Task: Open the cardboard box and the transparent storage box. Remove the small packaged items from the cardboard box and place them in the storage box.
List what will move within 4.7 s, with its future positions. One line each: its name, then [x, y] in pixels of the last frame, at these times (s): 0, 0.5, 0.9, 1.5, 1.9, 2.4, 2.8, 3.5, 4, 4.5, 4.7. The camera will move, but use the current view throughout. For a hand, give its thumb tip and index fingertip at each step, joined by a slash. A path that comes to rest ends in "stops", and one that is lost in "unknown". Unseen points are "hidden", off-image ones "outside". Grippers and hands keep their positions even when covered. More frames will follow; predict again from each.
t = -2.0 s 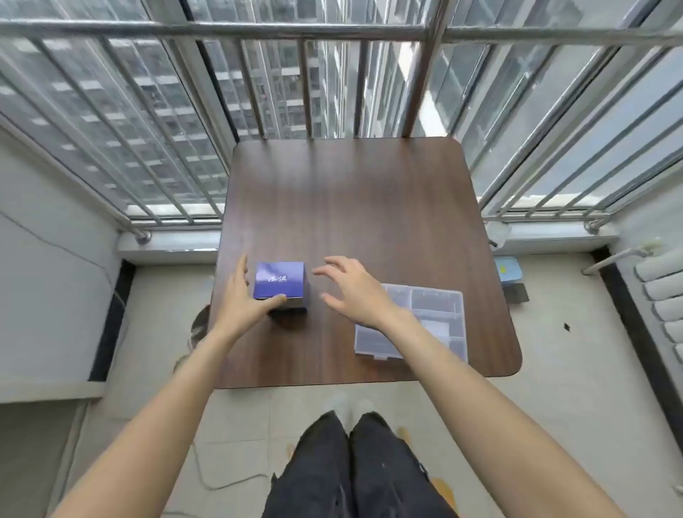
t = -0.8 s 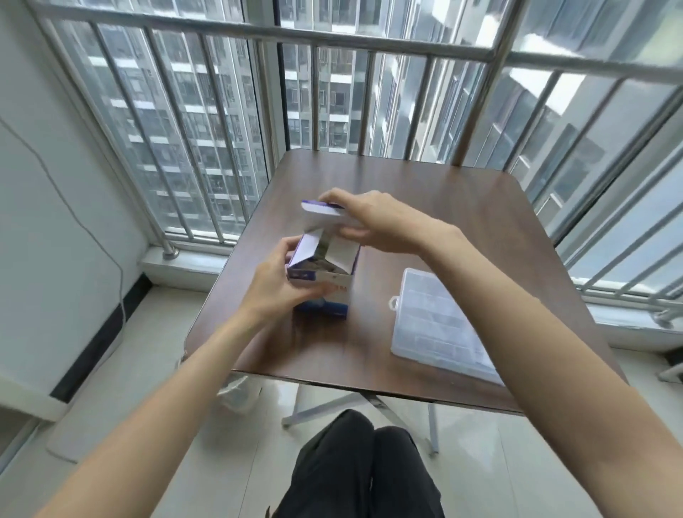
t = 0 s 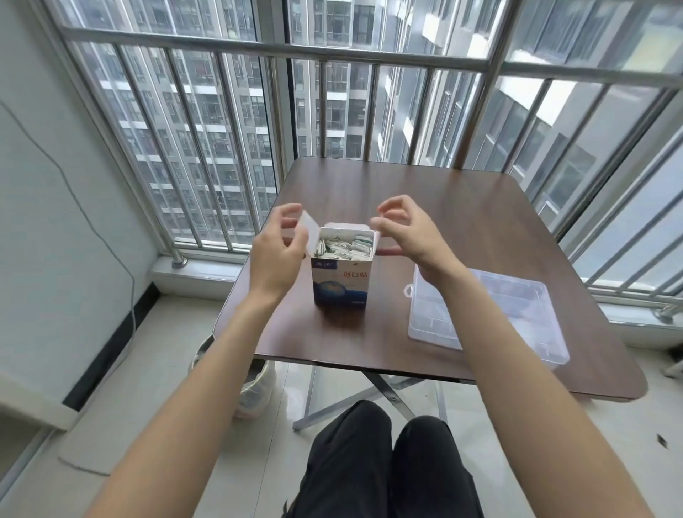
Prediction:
blue and white cardboard box: [343, 267] [330, 263] stops
transparent plastic storage box: [487, 314] [487, 314] [487, 314] [471, 303] [463, 302] [462, 291] [458, 274] [451, 301] [459, 288] stops
left hand: [302, 225]/[299, 206] [328, 253]/[311, 231] [339, 253]/[334, 218] [444, 331]/[455, 295] [439, 329]/[442, 303] [423, 285]/[408, 253] [408, 287]/[386, 262] [386, 304]/[388, 281] [362, 238]/[363, 224] [333, 264]/[309, 216] [330, 266]/[309, 222]
right hand: [371, 220]/[375, 214] [364, 254]/[361, 245] [405, 268]/[395, 249] [503, 352]/[505, 304] [497, 346]/[501, 308] [521, 294]/[532, 289] [521, 263]/[526, 265] [482, 295]/[488, 275] [460, 235]/[453, 227] [323, 232]/[328, 231] [325, 229]/[325, 235]

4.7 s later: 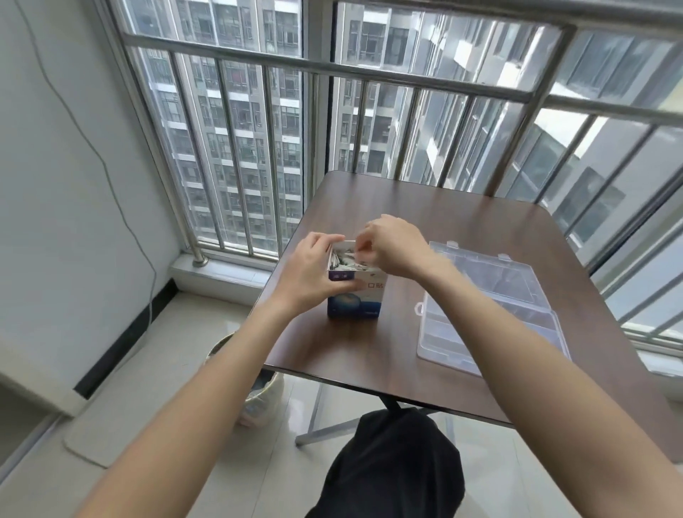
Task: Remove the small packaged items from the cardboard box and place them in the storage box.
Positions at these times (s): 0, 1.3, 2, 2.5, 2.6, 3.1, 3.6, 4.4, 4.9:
bunch of wrapped bandages: hidden [390, 214] [498, 282] [529, 313] [527, 311] [514, 306] [508, 301] [458, 299] [457, 311]
single wrapped bandage: hidden hidden hidden [490, 314] [486, 317] [467, 320] [459, 327] [459, 327] hidden
left hand: [361, 285]/[342, 239] [379, 214]/[392, 209] [493, 277]/[503, 278] [480, 308]/[486, 306] [477, 314]/[480, 310] [463, 316]/[468, 316] [473, 323]/[448, 324] [459, 298]/[462, 280] [463, 304]/[462, 300]
right hand: [358, 247]/[357, 253] [405, 207]/[396, 199] [520, 288]/[516, 277] [552, 312]/[552, 308] [550, 307]/[552, 304] [539, 303]/[540, 289] [534, 297]/[536, 286] [476, 315]/[477, 286] [470, 310]/[469, 305]

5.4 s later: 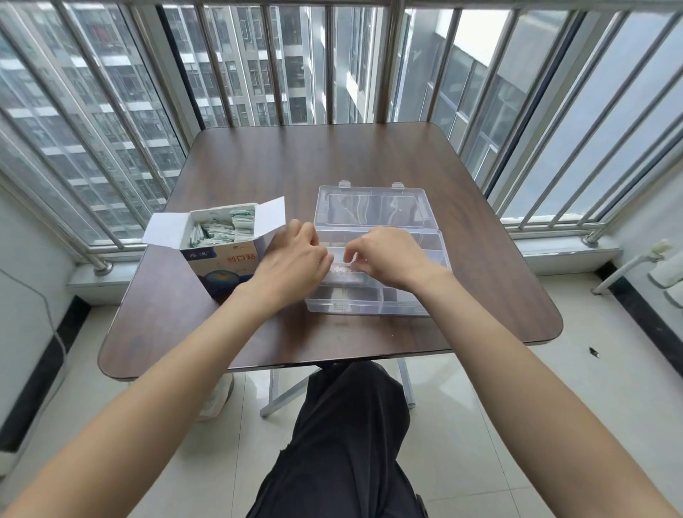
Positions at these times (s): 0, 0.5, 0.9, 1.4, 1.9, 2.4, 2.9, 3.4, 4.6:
blue and white cardboard box: [222, 252] [222, 252] [222, 252] [222, 252] [235, 253] [241, 243] [245, 234] [241, 223] [246, 223]
transparent plastic storage box: [379, 256] [400, 255] stops
bunch of wrapped bandages: [341, 267] [369, 272] [371, 272] [364, 274] stops
bunch of wrapped bandages: hidden hidden hidden hidden hidden hidden [241, 196] [271, 145] [348, 229]
left hand: [334, 246]/[319, 259] [363, 268]/[359, 249] [373, 268]/[368, 252] [271, 237]/[267, 202] [236, 246]/[211, 185] [247, 239]/[213, 180] [253, 228]/[219, 174] [253, 224]/[215, 164] [342, 233]/[348, 227]
right hand: [347, 256]/[343, 254] [390, 248]/[385, 252] [386, 248]/[380, 253] [284, 201]/[278, 196] [231, 206]/[230, 203] [217, 195]/[235, 175] [226, 200]/[238, 178] [284, 127]/[282, 125] [388, 239]/[386, 222]

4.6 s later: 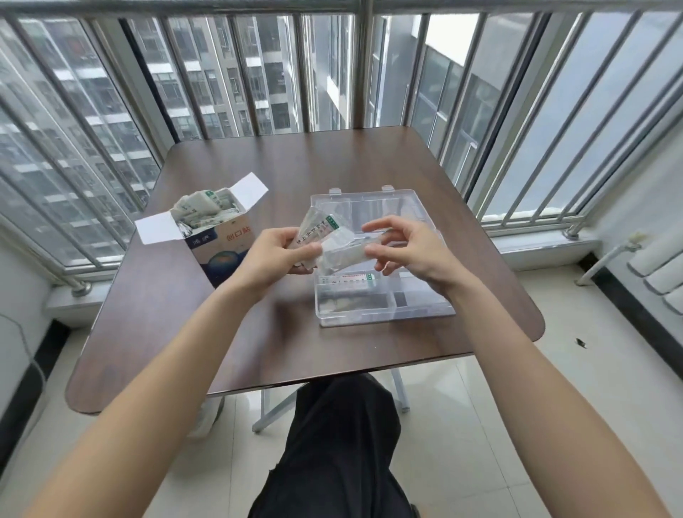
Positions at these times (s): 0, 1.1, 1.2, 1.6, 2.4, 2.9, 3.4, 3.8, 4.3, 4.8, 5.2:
bunch of wrapped bandages: [326, 240] [304, 243] [308, 241] [306, 236] [323, 238] [348, 266] [344, 275] [349, 279] [351, 278] [352, 280] [342, 284]
left hand: [320, 245]/[325, 238] [300, 238]/[313, 242] [306, 240]/[314, 242] [307, 238]/[310, 230] [324, 240]/[330, 235] [338, 260]/[346, 250] [363, 283]/[356, 269] [347, 275]/[338, 266] [346, 277]/[338, 270] [346, 275]/[343, 268] [231, 225]/[215, 194]
right hand: [366, 249]/[364, 232] [363, 262]/[362, 249] [360, 260]/[360, 249] [347, 266]/[344, 265] [343, 237]/[347, 226] [366, 256]/[367, 256] [362, 264]/[369, 263] [358, 269]/[371, 260] [363, 260]/[370, 258] [368, 247]/[367, 252] [281, 213]/[272, 207]

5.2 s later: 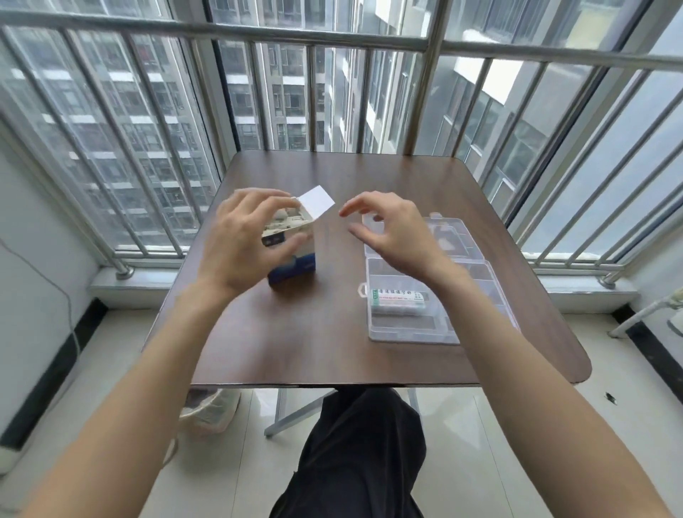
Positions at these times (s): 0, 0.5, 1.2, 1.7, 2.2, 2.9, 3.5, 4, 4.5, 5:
bunch of wrapped bandages: hidden hidden [275, 206] [276, 211] [302, 189] [409, 256] [365, 259] [369, 268] [381, 280] [375, 280]
left hand: [306, 231]/[294, 202] [277, 244]/[252, 195] [279, 245]/[254, 197] [280, 248]/[247, 176] [287, 228]/[268, 175] [419, 273]/[422, 264] [371, 269]/[374, 259] [378, 281]/[377, 265] [380, 274]/[387, 272] [382, 288]/[382, 274]
right hand: [350, 225]/[342, 219] [275, 224]/[275, 218] [262, 194]/[286, 192] [282, 211]/[288, 192] [315, 186]/[310, 173] [427, 273]/[436, 248] [404, 314]/[410, 311] [398, 297]/[407, 303] [416, 282]/[416, 277] [409, 310]/[405, 308]

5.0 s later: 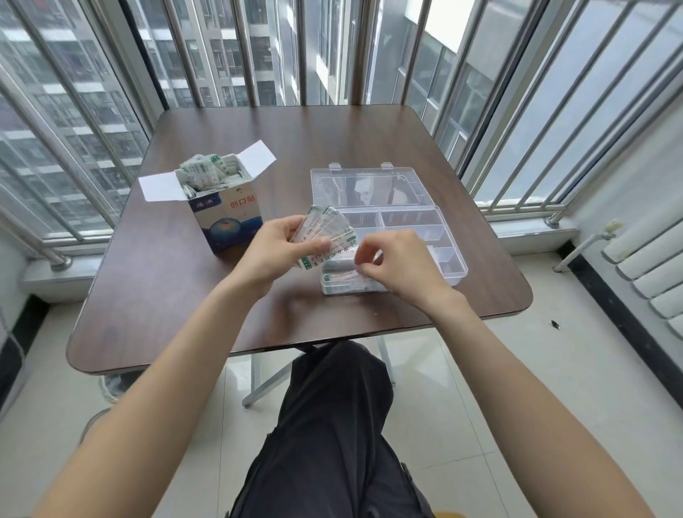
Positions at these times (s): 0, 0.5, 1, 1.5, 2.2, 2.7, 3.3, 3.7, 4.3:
bunch of wrapped bandages: [323, 235] [333, 238] [327, 232] [335, 234] [333, 237] [341, 224] [354, 241] [343, 249] [360, 256]
left hand: [331, 243]/[330, 229] [336, 236]/[339, 227] [332, 238]/[334, 224] [345, 242]/[345, 229] [341, 240]/[341, 232] [338, 223]/[347, 219] [358, 235]/[363, 233] [355, 243]/[352, 239] [372, 261]/[367, 257]
right hand: [361, 263]/[357, 261] [350, 245]/[359, 229] [361, 257]/[368, 257] [363, 239]/[367, 246] [368, 259]/[364, 259] [375, 255]/[378, 254] [375, 244]/[379, 235] [375, 256]/[374, 246] [395, 244]/[391, 245]

